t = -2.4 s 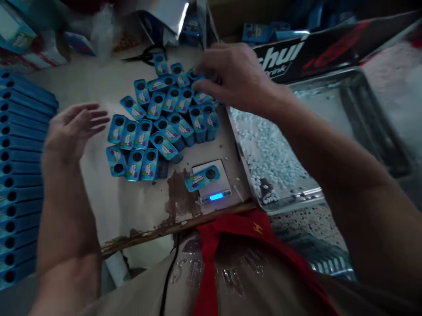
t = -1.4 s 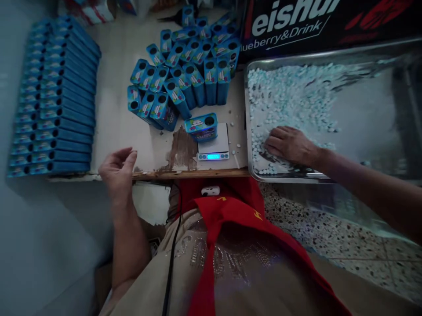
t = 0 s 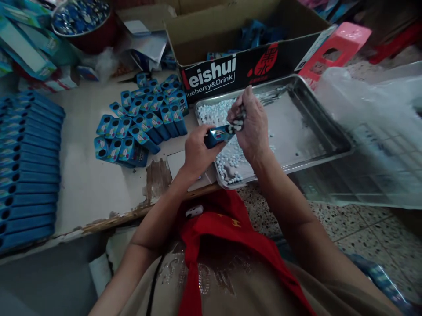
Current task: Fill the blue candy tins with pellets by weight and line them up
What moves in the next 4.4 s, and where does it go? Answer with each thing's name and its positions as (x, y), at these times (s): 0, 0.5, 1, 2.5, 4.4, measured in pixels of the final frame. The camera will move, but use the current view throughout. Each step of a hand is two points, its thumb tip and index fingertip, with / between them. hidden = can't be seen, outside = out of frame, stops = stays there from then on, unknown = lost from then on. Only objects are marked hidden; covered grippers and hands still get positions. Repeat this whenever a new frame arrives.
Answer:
blue candy tin: (219, 135) (194, 150) (178, 163) (182, 162) (33, 236)
left hand: (224, 143)/(217, 132) (200, 158)/(188, 146) (174, 172)/(160, 155) (190, 164)/(190, 156) unknown
right hand: (244, 83)/(222, 105) (258, 121)/(259, 129) (222, 135)/(224, 136) (215, 136)/(215, 136) (235, 154)/(233, 140)

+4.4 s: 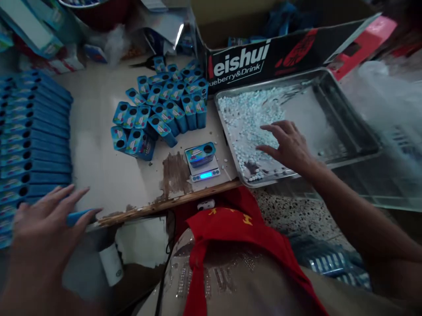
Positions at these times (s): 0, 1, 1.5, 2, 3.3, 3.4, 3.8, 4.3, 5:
handful of pale blue pellets: hidden (286, 129) (264, 122) (228, 124) (241, 120) (239, 124) (241, 120) (228, 130) (227, 133)
right hand: (256, 149)/(255, 134) (273, 118)/(287, 129) (257, 110)/(263, 118) (214, 106)/(217, 119) (231, 115)/(239, 115) (230, 118)/(237, 116) (237, 121)/(240, 115) (223, 130)/(224, 127) (214, 126)/(224, 130)

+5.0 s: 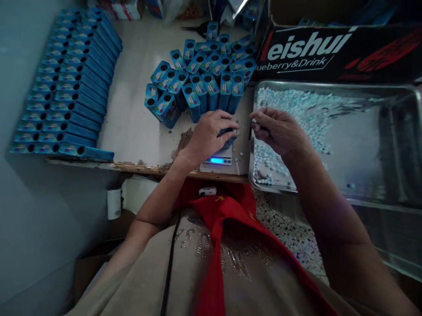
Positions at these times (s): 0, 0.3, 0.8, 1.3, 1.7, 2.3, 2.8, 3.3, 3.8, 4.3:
handful of pale blue pellets: (255, 123) (254, 119) (245, 126) (242, 127) (240, 129) (233, 124) hidden hidden hidden hidden
left hand: (232, 133)/(237, 129) (218, 132)/(214, 127) (192, 136)/(189, 134) (183, 139)/(182, 135) (184, 139)/(180, 132) (185, 140)/(183, 134) (186, 143)/(183, 136) (187, 147)/(184, 142) (198, 184)/(200, 183) (194, 187)/(196, 186)
right hand: (245, 111)/(253, 119) (246, 114)/(253, 117) (229, 137)/(231, 134) (231, 140)/(228, 136) (234, 138)/(226, 137) (218, 137)/(223, 135) (221, 134)/(219, 142) (251, 139)/(252, 143) (228, 187)/(225, 189) (222, 204)/(219, 199)

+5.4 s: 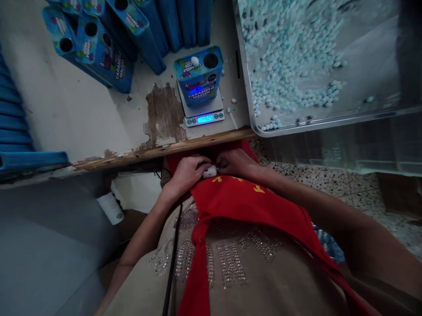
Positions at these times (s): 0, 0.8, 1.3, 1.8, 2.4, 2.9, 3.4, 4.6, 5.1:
left hand: (206, 164)/(213, 165) (192, 175)/(198, 169) (191, 161)/(196, 156) (198, 169)/(204, 161) (192, 174)/(198, 166) (182, 168)/(187, 158) (166, 108)/(167, 105) (148, 103)/(142, 102) (150, 113)/(145, 111)

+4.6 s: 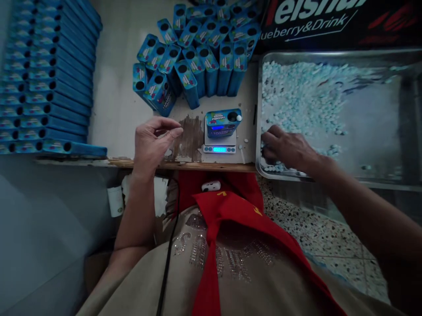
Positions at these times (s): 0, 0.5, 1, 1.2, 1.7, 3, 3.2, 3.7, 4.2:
blue candy tin: (223, 122) (223, 122) (223, 122) (223, 122) (223, 122) (75, 137) (78, 139) (74, 145) hidden
blue candy tin: (160, 93) (160, 93) (160, 93) (160, 93) (160, 93) (160, 93) (160, 93) (187, 109) (223, 115)
left hand: (183, 129)/(179, 128) (182, 136)/(179, 133) (173, 138)/(172, 136) (173, 137)/(171, 136) (181, 138)/(180, 136) (85, 137)/(78, 124) (84, 142)/(86, 130) (89, 137)/(85, 137) (123, 148)/(114, 113)
right hand: (265, 148)/(262, 144) (281, 136)/(282, 133) (238, 118)/(229, 119) (229, 120)/(228, 118) (263, 111)/(269, 101) (244, 117)/(235, 118) (180, 104)/(175, 101) (200, 111)/(209, 110) (276, 116)/(272, 114)

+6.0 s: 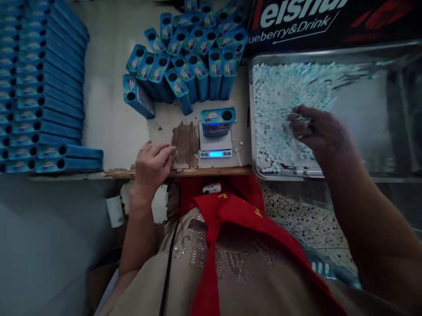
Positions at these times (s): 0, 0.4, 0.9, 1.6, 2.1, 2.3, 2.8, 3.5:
left hand: (173, 152)/(176, 149) (177, 145)/(178, 140) (189, 145)/(189, 137) (184, 143)/(183, 134) (202, 157)/(203, 157) (204, 158)/(208, 159) (206, 160)/(213, 163) (190, 133)/(194, 134)

